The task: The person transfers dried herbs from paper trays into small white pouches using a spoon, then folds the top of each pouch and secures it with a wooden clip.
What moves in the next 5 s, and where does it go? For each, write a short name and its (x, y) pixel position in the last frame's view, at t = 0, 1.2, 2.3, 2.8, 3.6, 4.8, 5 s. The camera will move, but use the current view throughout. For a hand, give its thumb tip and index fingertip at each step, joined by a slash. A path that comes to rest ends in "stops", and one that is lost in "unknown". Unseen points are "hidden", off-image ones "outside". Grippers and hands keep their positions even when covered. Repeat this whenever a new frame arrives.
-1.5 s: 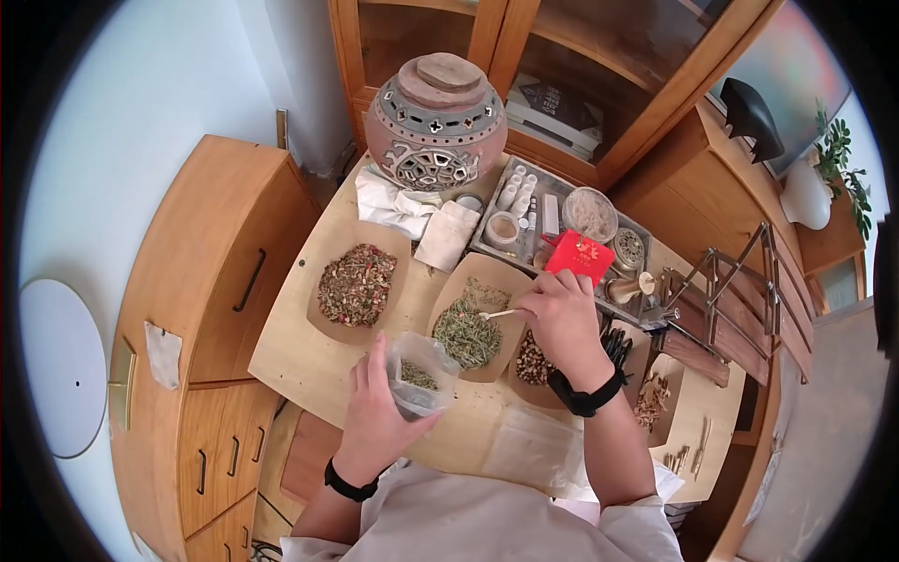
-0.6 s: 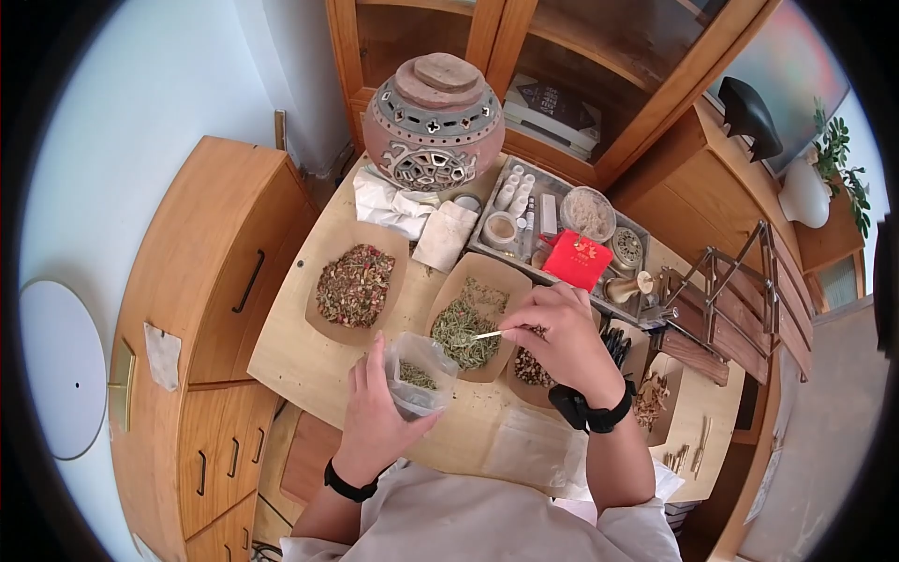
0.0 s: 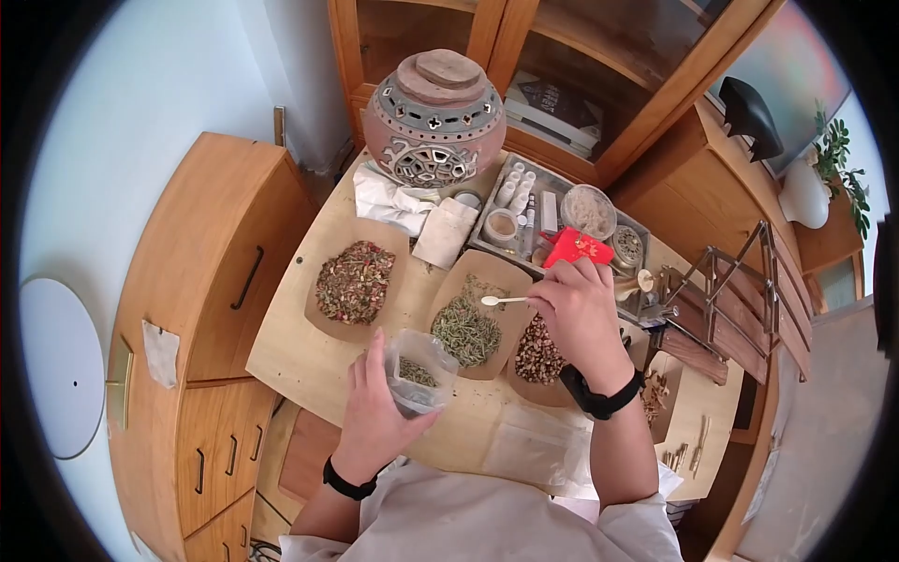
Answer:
small pale spoon: (508, 299) (487, 323) (518, 310) (484, 315) (472, 343) (483, 325) (488, 329)
right hand: (532, 305)/(531, 299) (506, 327)/(505, 323) (540, 316)/(542, 315) (506, 311)/(505, 313) (499, 341)/(497, 343) (507, 334)/(501, 330) (518, 343)/(511, 338)

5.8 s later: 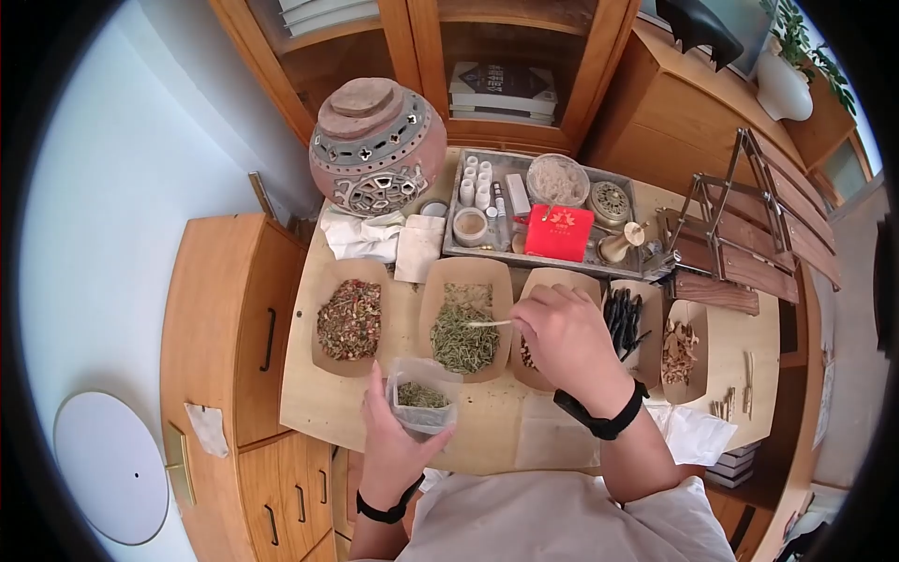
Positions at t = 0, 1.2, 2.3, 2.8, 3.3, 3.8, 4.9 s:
small pale spoon: (490, 323) (497, 310) (471, 345) (508, 308) (490, 335) (485, 338) (501, 301)
right hand: (526, 328)/(521, 326) (524, 303)/(521, 301) (498, 336)/(497, 337) (539, 309)/(529, 303) (510, 328)/(507, 329) (508, 333)/(502, 330) (525, 294)/(523, 294)

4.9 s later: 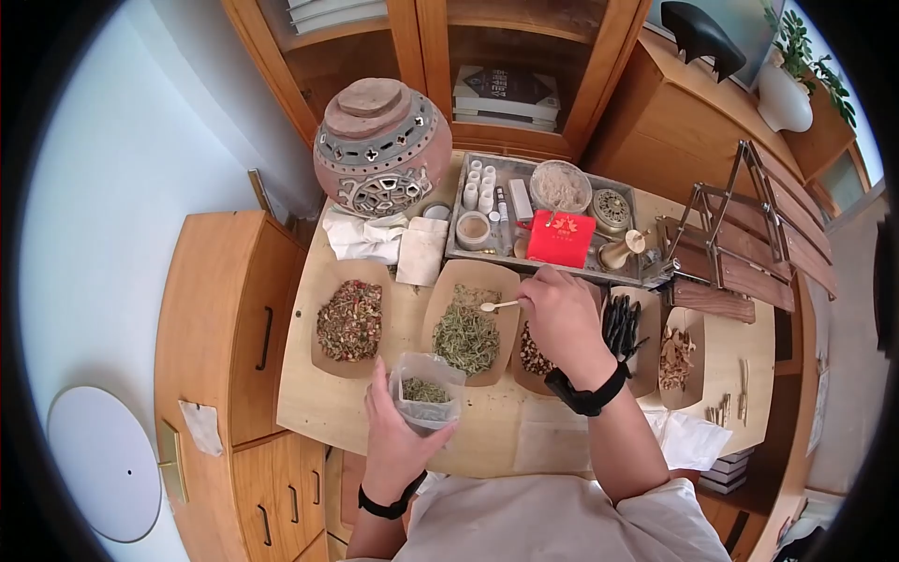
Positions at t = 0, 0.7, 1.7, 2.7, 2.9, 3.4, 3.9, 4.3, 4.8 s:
small pale spoon: (503, 305) (478, 335) (511, 305) (490, 335) (459, 368) (512, 313) (485, 343) (487, 340) (472, 330)
right hand: (527, 299)/(525, 299) (498, 331)/(496, 327) (537, 304)/(532, 300) (512, 332)/(506, 329) (488, 357)/(483, 351) (540, 309)/(534, 306) (506, 336)/(502, 333) (509, 334)/(504, 330) (501, 330)/(497, 328)

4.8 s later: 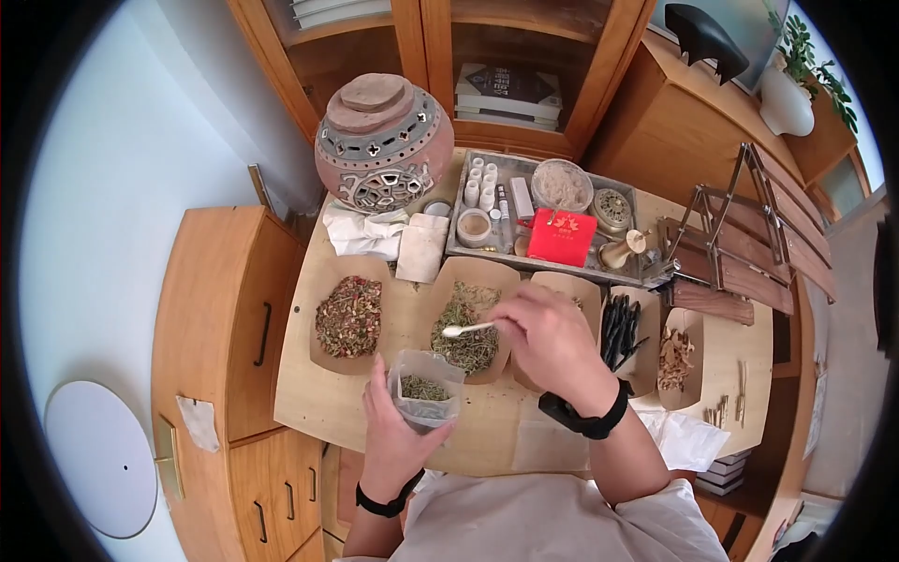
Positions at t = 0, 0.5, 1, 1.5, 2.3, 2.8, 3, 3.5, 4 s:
small pale spoon: (472, 327) (480, 328) (477, 335) (438, 384) (480, 339) (482, 337) (486, 332) (465, 335) (501, 332)
right hand: (501, 327)/(498, 325) (500, 320)/(497, 320) (498, 331)/(492, 328) (471, 371)/(463, 366) (502, 330)/(497, 333) (503, 332)/(498, 329) (508, 328)/(501, 326) (495, 345)/(490, 342) (526, 325)/(522, 326)

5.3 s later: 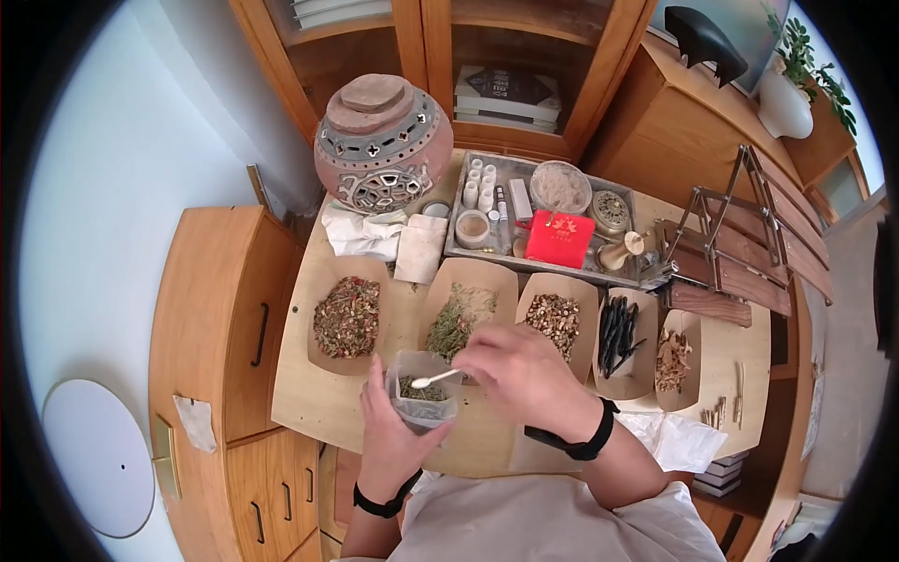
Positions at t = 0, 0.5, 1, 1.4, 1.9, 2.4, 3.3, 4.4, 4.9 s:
small pale spoon: (440, 377) (481, 306) (471, 334) (481, 334) (506, 302) (477, 341) (447, 382) (477, 330) (452, 352)
right hand: (477, 367)/(470, 363) (507, 299)/(504, 298) (491, 328)/(487, 328) (501, 332)/(494, 329) (528, 307)/(523, 302) (499, 333)/(495, 334) (480, 359)/(475, 355) (497, 326)/(490, 325) (496, 361)/(479, 347)

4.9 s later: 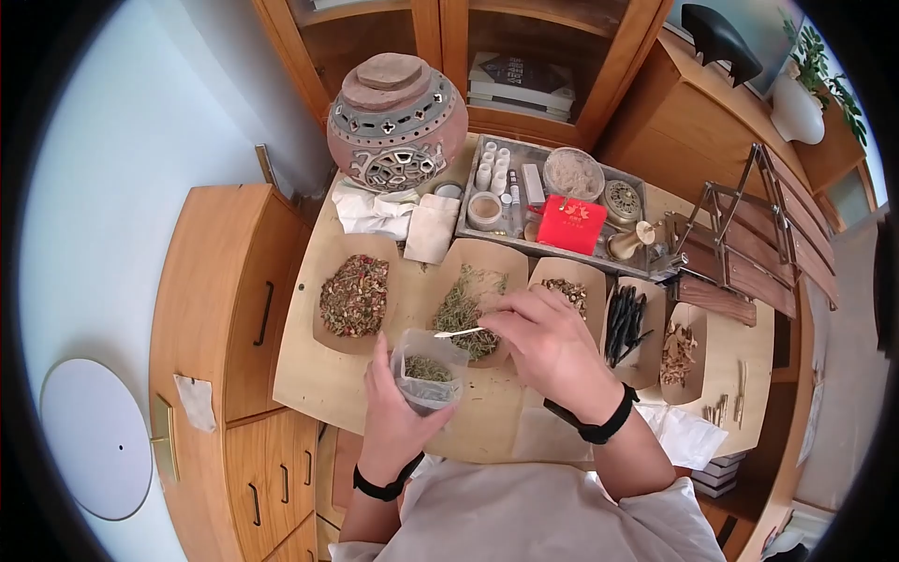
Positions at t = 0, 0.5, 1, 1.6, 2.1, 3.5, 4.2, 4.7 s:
translucent plastic cup lined with a white pouch: (428, 370) (420, 366) (418, 332) (431, 277) (433, 272) (418, 386) (420, 381) (422, 371)
small pale spoon: (462, 332) (456, 402) (476, 353) (500, 306) (494, 298) (510, 279) (477, 319) (469, 314)
left hand: (453, 406)/(378, 336) (441, 405)/(367, 334) (448, 366)/(359, 299) (444, 314)/(377, 243) (442, 312)/(381, 239) (443, 416)/(367, 355) (440, 414)/(364, 350) (443, 406)/(367, 341)
right hand: (506, 343)/(490, 328) (509, 404)/(490, 388) (533, 364)/(511, 346) (542, 331)/(531, 304) (537, 328)/(527, 304) (538, 275)/(535, 274) (499, 311)/(495, 309) (497, 315)/(493, 311)

